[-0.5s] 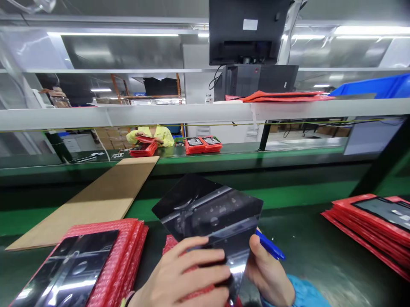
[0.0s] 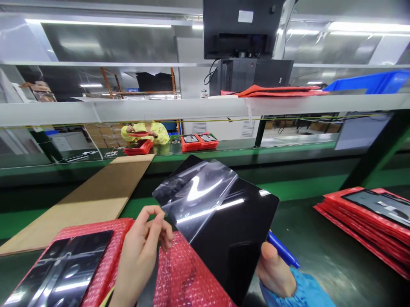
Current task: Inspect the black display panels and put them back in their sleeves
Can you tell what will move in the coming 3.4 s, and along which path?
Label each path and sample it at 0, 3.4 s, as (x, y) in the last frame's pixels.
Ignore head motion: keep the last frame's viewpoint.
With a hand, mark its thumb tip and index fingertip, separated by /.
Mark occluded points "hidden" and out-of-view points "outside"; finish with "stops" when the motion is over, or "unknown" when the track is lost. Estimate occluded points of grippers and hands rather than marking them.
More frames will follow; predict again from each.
blue pen: (283, 250) (287, 276)
black display panel: (221, 223) (176, 242)
left hand: (166, 215)/(167, 220) (137, 197)/(138, 198)
right hand: (264, 246)/(238, 217) (241, 251)/(228, 274)

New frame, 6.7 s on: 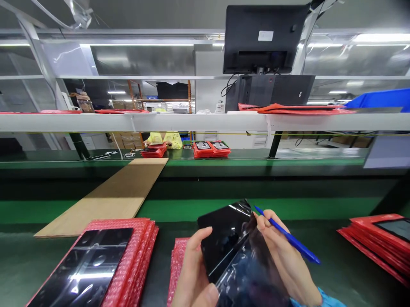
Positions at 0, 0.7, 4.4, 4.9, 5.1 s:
blue pen: (288, 236) (291, 235) outside outside outside
black display panel: (240, 260) (237, 271) (68, 297) stops
red bubble-wrap sleeve: (179, 269) (179, 269) (88, 305) outside outside
left hand: (214, 278)/(213, 229) (206, 261)/(211, 230) (87, 246)/(80, 229) outside/(176, 297) outside/(174, 291)
right hand: (259, 222)/(267, 221) (258, 221)/(265, 217) (238, 306)/outside outside outside

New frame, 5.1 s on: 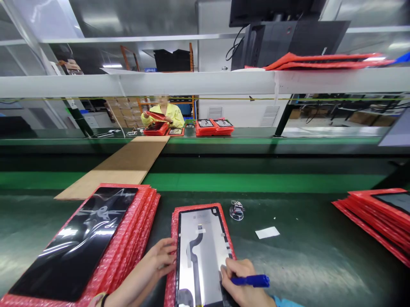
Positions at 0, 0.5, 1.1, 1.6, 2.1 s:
blue pen: (249, 281) (258, 263) (294, 237) (275, 223) (289, 222)
black display panel: (202, 258) (209, 256) (211, 216) (206, 200) (208, 201)
left hand: (173, 257)/(174, 241) (202, 246)/(202, 225) (191, 191)/(188, 178) (186, 183)/(175, 168) (187, 182)/(181, 166)
right hand: (221, 271)/(235, 284) (229, 250)/(235, 263) (256, 206)/(240, 205) (235, 198)/(234, 203) (245, 203)/(237, 195)

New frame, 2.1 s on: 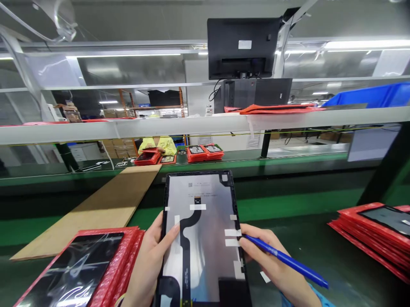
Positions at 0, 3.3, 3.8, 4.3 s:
blue pen: (285, 259) (274, 285) (271, 294) (251, 298)
black display panel: (201, 243) (180, 250) (182, 249) (188, 255)
left hand: (179, 223)/(172, 203) (137, 218)/(133, 221) (145, 219)/(142, 226) (149, 232)/(155, 237)
right hand: (240, 241)/(231, 231) (230, 265)/(236, 299) (224, 267)/(220, 280) (214, 303)/(216, 236)

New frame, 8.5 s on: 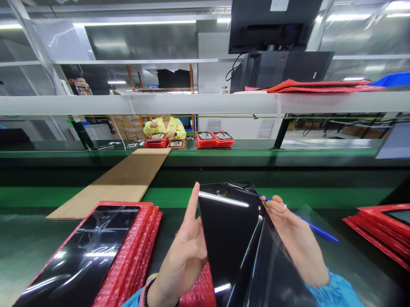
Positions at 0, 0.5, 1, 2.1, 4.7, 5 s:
blue pen: (306, 223) (297, 219) (284, 226) (263, 278) outside outside
black display panel: (238, 250) (241, 252) (234, 264) (211, 277) hidden (80, 282)
red bubble-wrap sleeve: (200, 288) (200, 288) (200, 288) (242, 270) hidden (116, 287)
left hand: (209, 252)/(197, 186) (207, 224)/(198, 186) (208, 229)/(189, 199) (178, 280)/(168, 256) unknown
right hand: (273, 207)/(281, 201) (267, 208)/(275, 198) (261, 209)/(262, 203) (245, 265)/(240, 252) outside outside

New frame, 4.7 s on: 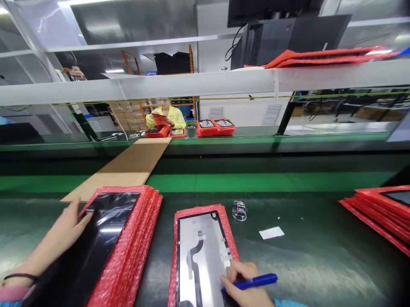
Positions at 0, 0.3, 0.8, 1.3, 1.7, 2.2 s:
blue pen: (252, 282) (251, 284) (252, 266) (293, 256) (302, 239) (275, 229)
black display panel: (204, 260) (204, 260) (206, 262) (212, 244) (211, 216) (206, 203)
right hand: (223, 276)/(236, 288) (226, 278)/(238, 287) (227, 258)/(236, 271) (264, 227)/(253, 227) (256, 216)/(245, 207) (237, 204)/(255, 217)

